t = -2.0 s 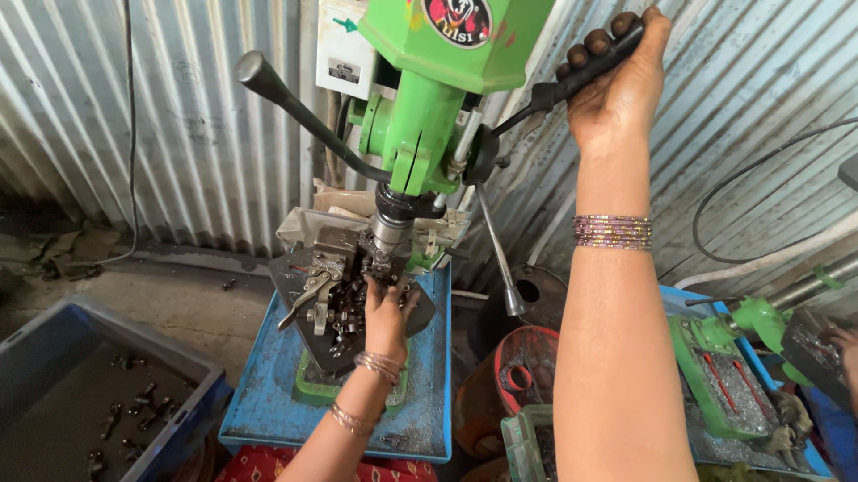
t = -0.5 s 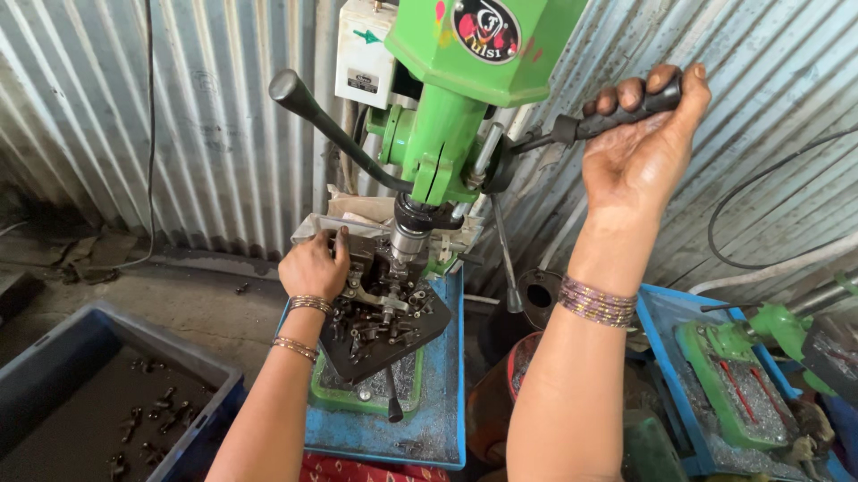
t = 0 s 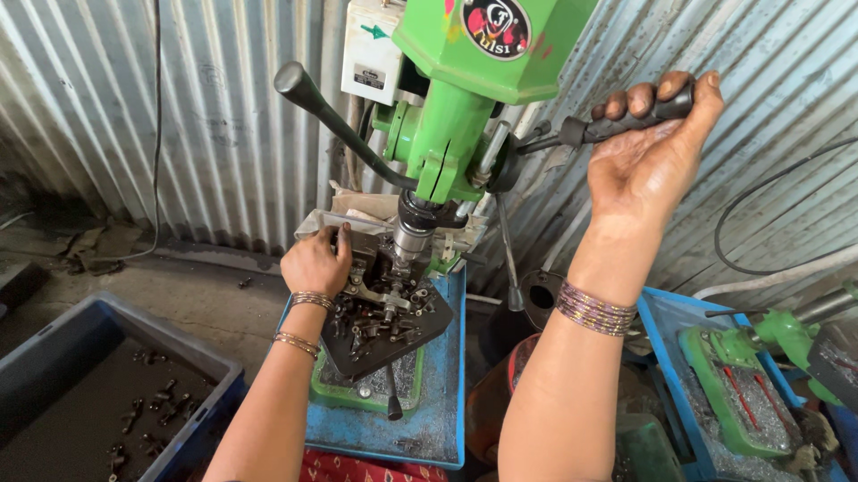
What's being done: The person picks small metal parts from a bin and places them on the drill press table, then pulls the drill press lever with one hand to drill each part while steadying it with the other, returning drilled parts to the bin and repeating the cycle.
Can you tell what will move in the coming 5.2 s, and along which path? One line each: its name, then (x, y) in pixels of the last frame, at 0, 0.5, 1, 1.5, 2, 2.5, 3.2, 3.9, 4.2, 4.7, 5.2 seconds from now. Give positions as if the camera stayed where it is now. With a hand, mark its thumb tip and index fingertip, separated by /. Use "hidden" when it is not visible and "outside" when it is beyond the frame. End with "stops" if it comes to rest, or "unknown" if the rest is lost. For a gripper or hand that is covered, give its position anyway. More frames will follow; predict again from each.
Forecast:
black drill press feed lever: (610, 126) (610, 129) (612, 134) (613, 139) (616, 147) (611, 169) (614, 96) stops
metal toggle clamp: (365, 292) (363, 292) (365, 293) (365, 291) (367, 292) (367, 293) (331, 297) stops
small dark metal part: hidden hidden hidden hidden hidden hidden hidden hidden (423, 295) (394, 289) (403, 280)
left hand: (345, 226)/(331, 239) (343, 227)/(332, 241) (345, 226)/(334, 242) (347, 226)/(335, 244) (347, 227)/(337, 239) (347, 228)/(338, 239) (376, 284)/(402, 278) (438, 317)/(433, 300) (447, 316)/(442, 307) (395, 290)/(386, 287) (362, 298)/(350, 271)
right hand: (719, 77)/(668, 100) (723, 87)/(667, 108) (728, 95)/(669, 118) (728, 110)/(671, 132) (734, 119)/(675, 145) (721, 154)/(673, 173) (707, 24)/(666, 50) stops

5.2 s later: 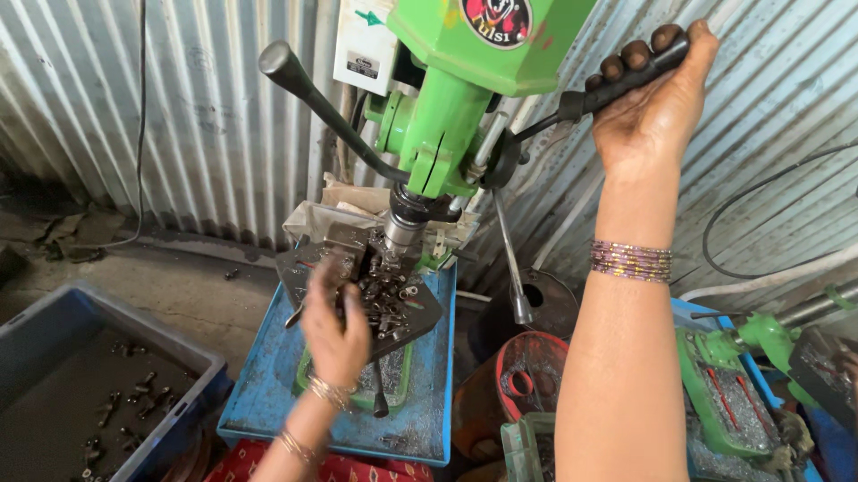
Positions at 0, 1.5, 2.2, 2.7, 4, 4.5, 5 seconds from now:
black drill press feed lever: (606, 92) (612, 125) (611, 131) (611, 137) (605, 156) (606, 102) (604, 94)
metal toggle clamp: (319, 288) (355, 287) (356, 286) (356, 287) (357, 285) (330, 277) (320, 289)
left hand: (349, 290)/(338, 262) (341, 223)/(326, 228) (341, 223)/(329, 226) (341, 222)/(328, 227) (342, 222)/(329, 228) (345, 284)/(341, 265) (375, 285)/(377, 274)
right hand: (706, 22)/(662, 50) (723, 84)/(667, 111) (722, 99)/(664, 124) (720, 109)/(667, 132) (716, 140)/(661, 161) (706, 36)/(661, 62) (700, 25)/(656, 52)

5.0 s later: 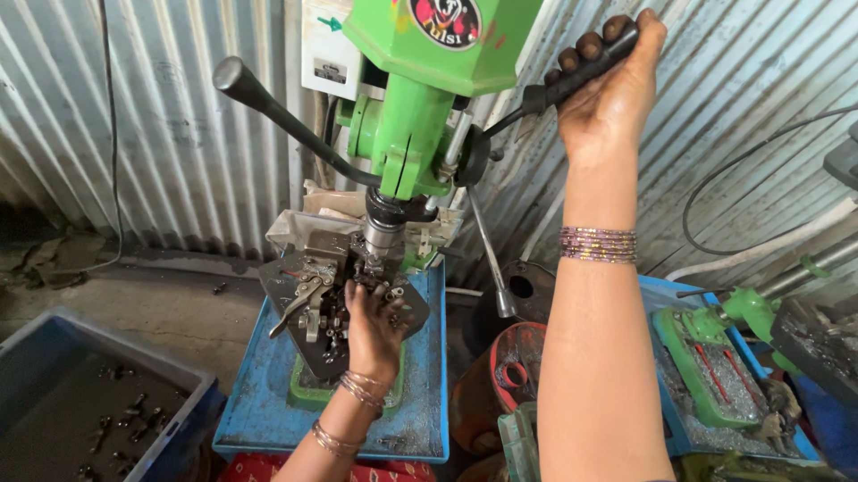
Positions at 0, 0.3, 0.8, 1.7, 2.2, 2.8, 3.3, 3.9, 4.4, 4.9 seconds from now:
black drill press feed lever: (568, 84) (566, 85) (566, 86) (567, 84) (568, 85) (571, 89) (574, 116) (572, 121) (574, 125) (573, 131)
metal toggle clamp: (304, 297) (304, 297) (304, 297) (304, 297) (304, 297) (340, 294) stops
small dark metal part: (374, 274) (371, 281) (481, 395) hidden hidden hidden hidden hidden hidden hidden
small dark metal part: hidden hidden hidden (369, 300) (373, 280) stops
left hand: (359, 289)/(361, 277) (343, 282)/(354, 272) (501, 400)/(497, 370) (370, 297)/(371, 293) (365, 287)/(365, 275) (323, 227)/(308, 205) (322, 228)/(310, 224) (322, 229)/(311, 230) stops
right hand: (654, 11)/(614, 39) (654, 14)/(612, 42) (653, 13)/(613, 39) (656, 11)/(615, 40) (658, 14)/(614, 41) (664, 18)/(622, 45) (672, 63)/(629, 87) (677, 79)/(626, 99) (681, 87)/(627, 114) (678, 97)/(627, 120)

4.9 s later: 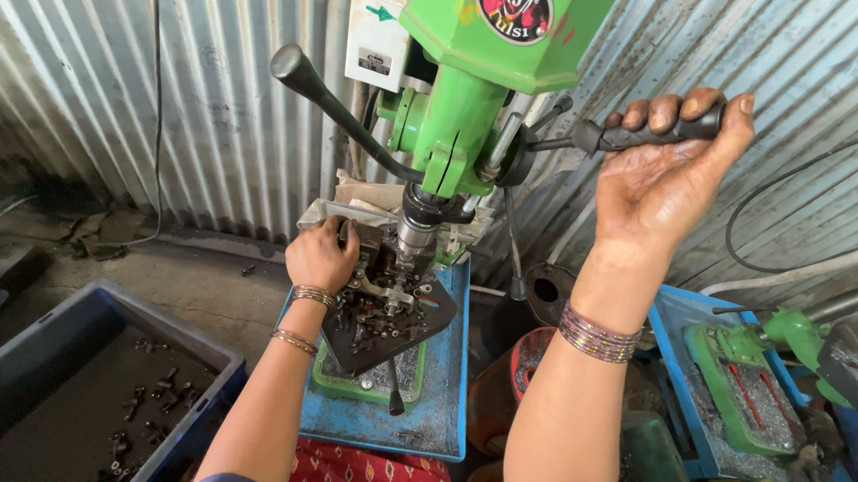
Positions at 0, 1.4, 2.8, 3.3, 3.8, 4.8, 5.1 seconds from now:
black drill press feed lever: (629, 137) (627, 94) (624, 81) stops
metal toggle clamp: (367, 285) (349, 275) (333, 288) (333, 288) (333, 288) (333, 288) (367, 293)
small dark metal part: hidden hidden (356, 358) (392, 284) (393, 276) (404, 270) (404, 270)
left hand: (352, 223)/(340, 227) (331, 264)/(332, 247) (370, 371)/(363, 352) (393, 286)/(388, 272) (390, 281)/(378, 263) (411, 298)/(387, 272) (327, 224)/(308, 200)
right hand: (753, 106)/(691, 128) (739, 27)/(690, 54) (735, 9)/(677, 39) stops

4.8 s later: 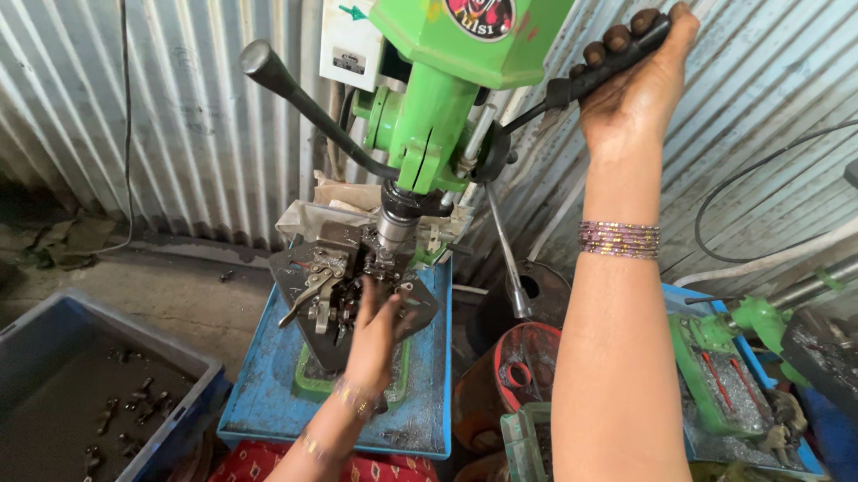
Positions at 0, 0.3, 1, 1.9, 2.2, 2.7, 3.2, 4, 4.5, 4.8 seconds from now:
black drill press feed lever: (593, 79) (594, 77) (601, 106) (600, 114) (598, 117) (597, 119) (598, 125) (601, 132) (593, 160) (598, 136)
metal toggle clamp: (314, 288) (348, 293) (349, 284) (347, 284) (348, 284) (349, 283) (349, 284) (350, 284) (350, 283) (343, 286)
left hand: (392, 297)/(368, 272) (304, 224)/(284, 200) (326, 215)/(315, 220) (322, 214)/(316, 222) (323, 214)/(317, 225) (323, 212)/(316, 225) (323, 214)/(316, 224) (324, 214)/(315, 228) (324, 214)/(315, 225) (307, 231)/(299, 236)
right hand: (688, 7)/(640, 35) (690, 8)/(642, 36) (707, 54)/(661, 83) (713, 71)/(656, 91) (712, 77)/(656, 97) (712, 82)/(653, 99) (716, 92)/(657, 115) (716, 105)/(656, 126) (697, 151)/(651, 165) (707, 105)/(655, 132)

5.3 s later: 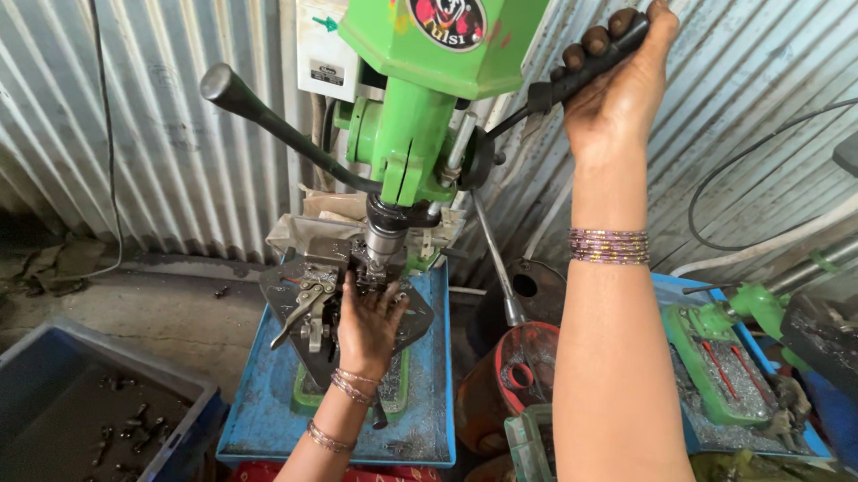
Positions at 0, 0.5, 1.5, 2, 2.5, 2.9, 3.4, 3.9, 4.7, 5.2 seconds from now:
black drill press feed lever: (574, 82) (577, 79) (576, 79) (577, 79) (582, 82) (587, 105) (584, 114) (584, 118) stops
metal toggle clamp: (308, 303) (308, 303) (308, 303) (308, 303) (342, 296) (346, 295) (342, 297) (344, 298) (343, 295) (346, 291)
left hand: (347, 285)/(359, 266) (505, 399)/(483, 336) (377, 299)/(372, 291) (372, 310)/(367, 287) (322, 229)/(309, 216) (322, 228)/(310, 235) (320, 228)/(309, 245) (319, 227)/(310, 243) stops
right hand: (671, 4)/(619, 37) outside/(623, 32) (669, 5)/(622, 35) (674, 4)/(623, 33) (682, 9)/(631, 39) (697, 46)/(644, 74) (698, 66)/(644, 88) (694, 75)/(637, 98) (693, 84)/(638, 103) (700, 89)/(643, 113)

